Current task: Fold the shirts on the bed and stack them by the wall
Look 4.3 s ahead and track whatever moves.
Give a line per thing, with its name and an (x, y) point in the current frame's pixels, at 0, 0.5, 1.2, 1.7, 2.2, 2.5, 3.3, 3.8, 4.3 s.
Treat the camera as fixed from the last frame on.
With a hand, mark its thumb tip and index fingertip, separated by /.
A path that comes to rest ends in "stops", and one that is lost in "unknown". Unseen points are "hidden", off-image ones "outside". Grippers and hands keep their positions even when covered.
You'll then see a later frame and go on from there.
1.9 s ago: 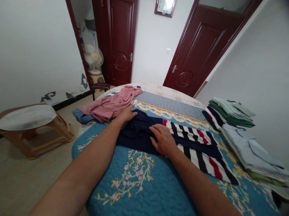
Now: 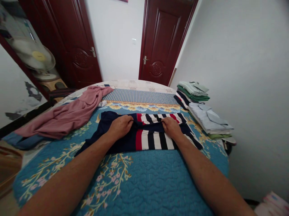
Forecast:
left hand: (132, 122)/(133, 123) (129, 115)/(129, 118) (131, 116)/(128, 122) (120, 118)/(122, 114) (107, 117)/(108, 114) (118, 115)/(120, 112) (130, 131)/(134, 130) (136, 128)/(133, 118) (130, 120)/(119, 114)
right hand: (163, 123)/(161, 122) (155, 128)/(151, 124) (173, 123)/(172, 119) (185, 121)/(181, 120) (188, 125)/(185, 123) (189, 124)/(188, 124) (185, 123)/(186, 124) (156, 121)/(153, 118) (159, 121)/(162, 116)

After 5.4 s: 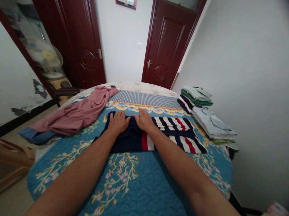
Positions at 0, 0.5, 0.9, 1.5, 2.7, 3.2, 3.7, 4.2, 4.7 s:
left hand: (129, 117)/(124, 112) (128, 118)/(122, 112) (128, 117)/(122, 112) (132, 117)/(128, 110) (128, 128)/(128, 124) (134, 130)/(129, 121) (119, 128)/(115, 127) (112, 127)/(111, 127) (110, 128)/(110, 126)
right hand: (135, 115)/(138, 109) (134, 126)/(139, 117) (155, 123)/(159, 117) (181, 121)/(186, 120) (181, 121)/(185, 120) (182, 122)/(185, 121) (164, 119)/(161, 119) (139, 120)/(138, 121) (137, 120)/(139, 121)

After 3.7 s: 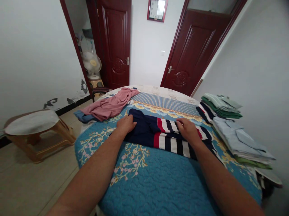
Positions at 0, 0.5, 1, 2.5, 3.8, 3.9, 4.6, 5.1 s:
left hand: (136, 123)/(132, 121) (130, 120)/(130, 120) (129, 121)/(129, 120) (132, 121)/(132, 118) (132, 113)/(130, 114) (130, 113)/(129, 114) (139, 132)/(140, 127) (130, 132)/(130, 133)
right hand: (178, 122)/(175, 121) (153, 119)/(153, 120) (152, 119)/(153, 120) (146, 122)/(151, 117) (149, 120)/(151, 118) (149, 120)/(151, 118) (147, 134)/(150, 122) (150, 136)/(151, 125)

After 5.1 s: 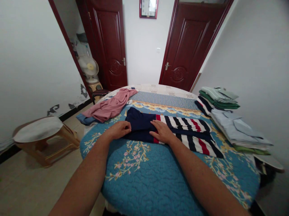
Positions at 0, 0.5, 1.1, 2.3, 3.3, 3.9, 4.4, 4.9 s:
navy shirt with red and white stripes: (160, 129) (161, 128) (161, 128) (159, 128) (161, 128) (151, 126) stops
left hand: (130, 130)/(130, 132) (148, 126)/(149, 120) stops
right hand: (150, 132)/(150, 122) (151, 130)/(152, 121) (197, 129)/(200, 125) (205, 129)/(210, 133) (206, 126)/(206, 130) (164, 122)/(165, 121) (161, 122)/(163, 122) (168, 132)/(167, 124)

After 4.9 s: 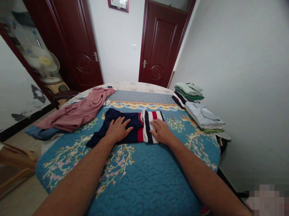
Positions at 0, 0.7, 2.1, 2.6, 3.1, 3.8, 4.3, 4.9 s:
navy shirt with red and white stripes: (135, 127) (134, 125) (133, 126) (136, 126) (139, 128) (130, 128) stops
left hand: (132, 127)/(130, 120) (147, 139)/(148, 129) (149, 138)/(147, 129) (147, 137)/(146, 129) (151, 138)/(151, 130) (127, 116)/(131, 118) (127, 127)/(128, 117) (123, 127)/(127, 119)
right hand: (152, 129)/(150, 122) (153, 124)/(156, 118) (161, 130)/(163, 123) (163, 122)/(165, 127) (169, 122)/(170, 124) (141, 111)/(143, 113) (141, 123)/(140, 120) (139, 124)/(140, 115)

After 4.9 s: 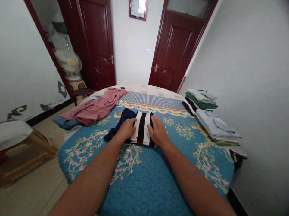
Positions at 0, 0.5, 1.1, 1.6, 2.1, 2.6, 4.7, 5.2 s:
left hand: (133, 127)/(137, 119) (133, 127)/(137, 122) (134, 127)/(138, 122) (134, 127)/(136, 121) (137, 125)/(140, 120) (146, 130)/(141, 121) (116, 116)/(117, 117) (118, 116)/(118, 117)
right hand: (148, 126)/(150, 117) (147, 120)/(150, 117) (149, 121)/(152, 116) (144, 141)/(150, 128) (149, 136)/(151, 126) (150, 129)/(151, 122) (153, 126)/(154, 130) (152, 123)/(153, 125)

